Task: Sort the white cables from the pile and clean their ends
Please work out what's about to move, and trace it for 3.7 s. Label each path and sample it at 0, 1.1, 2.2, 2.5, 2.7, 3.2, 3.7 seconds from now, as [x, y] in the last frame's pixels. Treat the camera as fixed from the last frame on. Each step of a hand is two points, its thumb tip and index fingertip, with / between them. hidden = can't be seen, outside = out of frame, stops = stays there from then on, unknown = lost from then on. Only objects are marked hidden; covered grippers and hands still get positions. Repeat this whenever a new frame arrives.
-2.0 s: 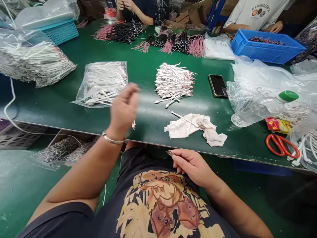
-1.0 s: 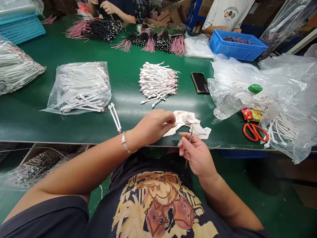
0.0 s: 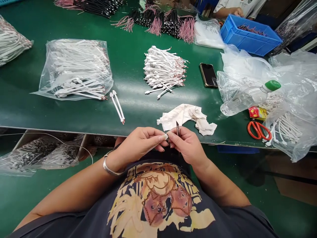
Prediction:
short white cable: [165, 138] [152, 153] [156, 151] [154, 148] [164, 132] [176, 117] [170, 117]
metal utility knife: [178, 134] [177, 137] [219, 108] stops
left hand: [167, 137]/[169, 141] [163, 144]/[167, 145] [167, 141]/[169, 142] [161, 144]/[165, 144] [158, 139]/[161, 137] [159, 123]/[164, 121] [150, 121]/[157, 113]
right hand: [170, 134]/[168, 137] [171, 135]/[167, 138] [175, 141]/[169, 126] [174, 135]/[170, 130] [181, 128]/[177, 124] [200, 116]/[200, 113] [204, 109]/[201, 111]

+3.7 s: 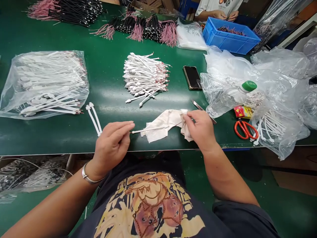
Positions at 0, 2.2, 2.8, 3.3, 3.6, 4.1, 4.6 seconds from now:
short white cable: [149, 130] [153, 129] [160, 128] [160, 131] [158, 128] stops
stained white wiping rag: [186, 127] [250, 100] [249, 77] [167, 131] [177, 139] [171, 119] [166, 127]
clear bottle with green cap: [229, 99] [242, 96] [236, 85] [222, 94] stops
left hand: [128, 136]/[134, 126] [131, 134]/[131, 130] [151, 139]/[155, 132] [159, 137]/[159, 133] stops
right hand: [185, 116]/[184, 118] [293, 89]/[279, 86] [239, 77]/[246, 73] [166, 135]/[165, 137] [169, 131]/[167, 132] [170, 126]/[173, 123] [172, 130]/[169, 129]

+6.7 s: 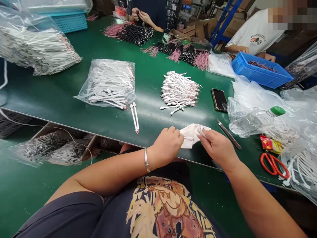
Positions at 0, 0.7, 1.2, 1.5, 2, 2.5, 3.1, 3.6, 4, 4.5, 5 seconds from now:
short white cable: [186, 138] [165, 129] [110, 108] hidden hidden hidden hidden hidden hidden hidden hidden
short white cable: [136, 117] [136, 117] [136, 117] [136, 117] [137, 119] [147, 121] [147, 121] [150, 104] [163, 119] [160, 140] [160, 140]
short white cable: [134, 118] [134, 118] [134, 118] [134, 118] [134, 122] [147, 125] stops
metal utility knife: [229, 134] [229, 134] [229, 134] [229, 134] [229, 134] [229, 134] [223, 128] [223, 126] [206, 132] [168, 144] [166, 143]
stained white wiping rag: [202, 132] [199, 133] [200, 133] [201, 133] [204, 133] [203, 136] [210, 142] stops
left hand: [179, 142]/[180, 142] [160, 133]/[159, 136] [111, 103]/[116, 101] [111, 95]/[118, 97] [133, 110]/[137, 110] [136, 127]/[136, 121] [131, 122]/[133, 122] [144, 118]/[141, 118] [159, 137]/[155, 136] [159, 142]/[157, 141] [159, 143]/[157, 141]
right hand: [198, 138]/[199, 135] [196, 137]/[197, 133] [196, 137]/[198, 135] [198, 138]/[199, 136] [200, 137]/[201, 134] [200, 132]/[205, 134] [220, 133]/[220, 134] [228, 132]/[225, 128] [226, 127]/[226, 118] [169, 149]/[161, 137] [167, 147]/[158, 138]

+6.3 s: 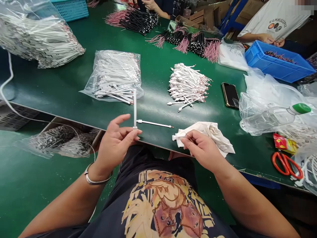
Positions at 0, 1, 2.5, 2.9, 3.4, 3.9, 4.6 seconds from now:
short white cable: [135, 109] [163, 120] [165, 119] [136, 99] [146, 103] [164, 110] [179, 127]
short white cable: [155, 124] [155, 124] [155, 124] [155, 124] [157, 122] [170, 124] [169, 127]
metal utility knife: [184, 138] [166, 142] [169, 141] [176, 142] [170, 149] [173, 145] [172, 144]
left hand: [140, 134]/[133, 120] [158, 145]/[156, 142] [155, 141]/[152, 135] [134, 126]/[138, 120] [137, 124]/[138, 125] [161, 136]/[163, 138] [161, 141]/[163, 142]
right hand: [182, 139]/[185, 146] [166, 146]/[158, 138] [169, 141]/[162, 136] [177, 144]/[169, 139] [171, 151]/[164, 146] [173, 148]/[165, 138] [171, 146]/[164, 138]

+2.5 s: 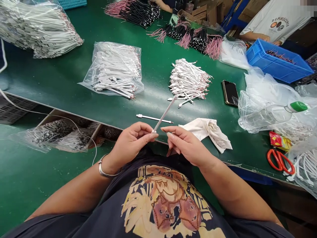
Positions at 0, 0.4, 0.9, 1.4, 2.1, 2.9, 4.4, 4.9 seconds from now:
short white cable: [165, 114] [137, 92] [146, 98] [164, 104] [179, 122] [177, 121] [158, 141] [158, 141]
short white cable: [154, 118] [154, 118] [157, 117] [170, 119] [169, 122] [170, 123] [167, 142] [161, 141]
metal utility knife: [168, 135] [176, 136] [169, 143] [172, 139] [170, 139] [170, 137] [200, 127] [200, 127]
left hand: [154, 134]/[152, 129] [134, 120]/[138, 115] [136, 118]/[137, 119] [161, 130]/[162, 133] [161, 135]/[163, 136] [160, 135]/[162, 137] [159, 161]/[154, 153] [159, 163]/[157, 160]
right hand: [169, 135]/[161, 131] [176, 138]/[168, 134] [170, 145]/[163, 141] [172, 142]/[164, 132] [171, 140]/[163, 133] [172, 138]/[164, 132] [158, 154]/[160, 161] [158, 155]/[160, 161]

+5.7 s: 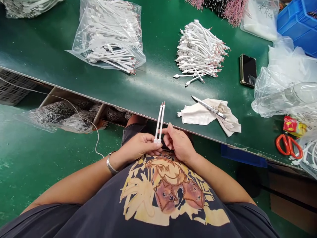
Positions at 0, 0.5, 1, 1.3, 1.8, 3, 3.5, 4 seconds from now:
short white cable: [158, 122] [156, 148] [149, 139] [146, 134] [102, 62] hidden hidden hidden
short white cable: [162, 122] [159, 147] [152, 137] [149, 132] [104, 60] hidden hidden hidden
left hand: [163, 145]/[162, 148] [145, 131]/[151, 125] [138, 124]/[144, 117] [132, 118]/[139, 111] [82, 58]/[83, 62] [109, 58]/[112, 56] unknown
right hand: [169, 124]/[157, 133] [184, 139]/[155, 162] [176, 135]/[153, 157] [176, 133]/[152, 143] [170, 133]/[151, 133] [96, 84]/[106, 65] [96, 86]/[107, 67] [155, 112]/[151, 97]

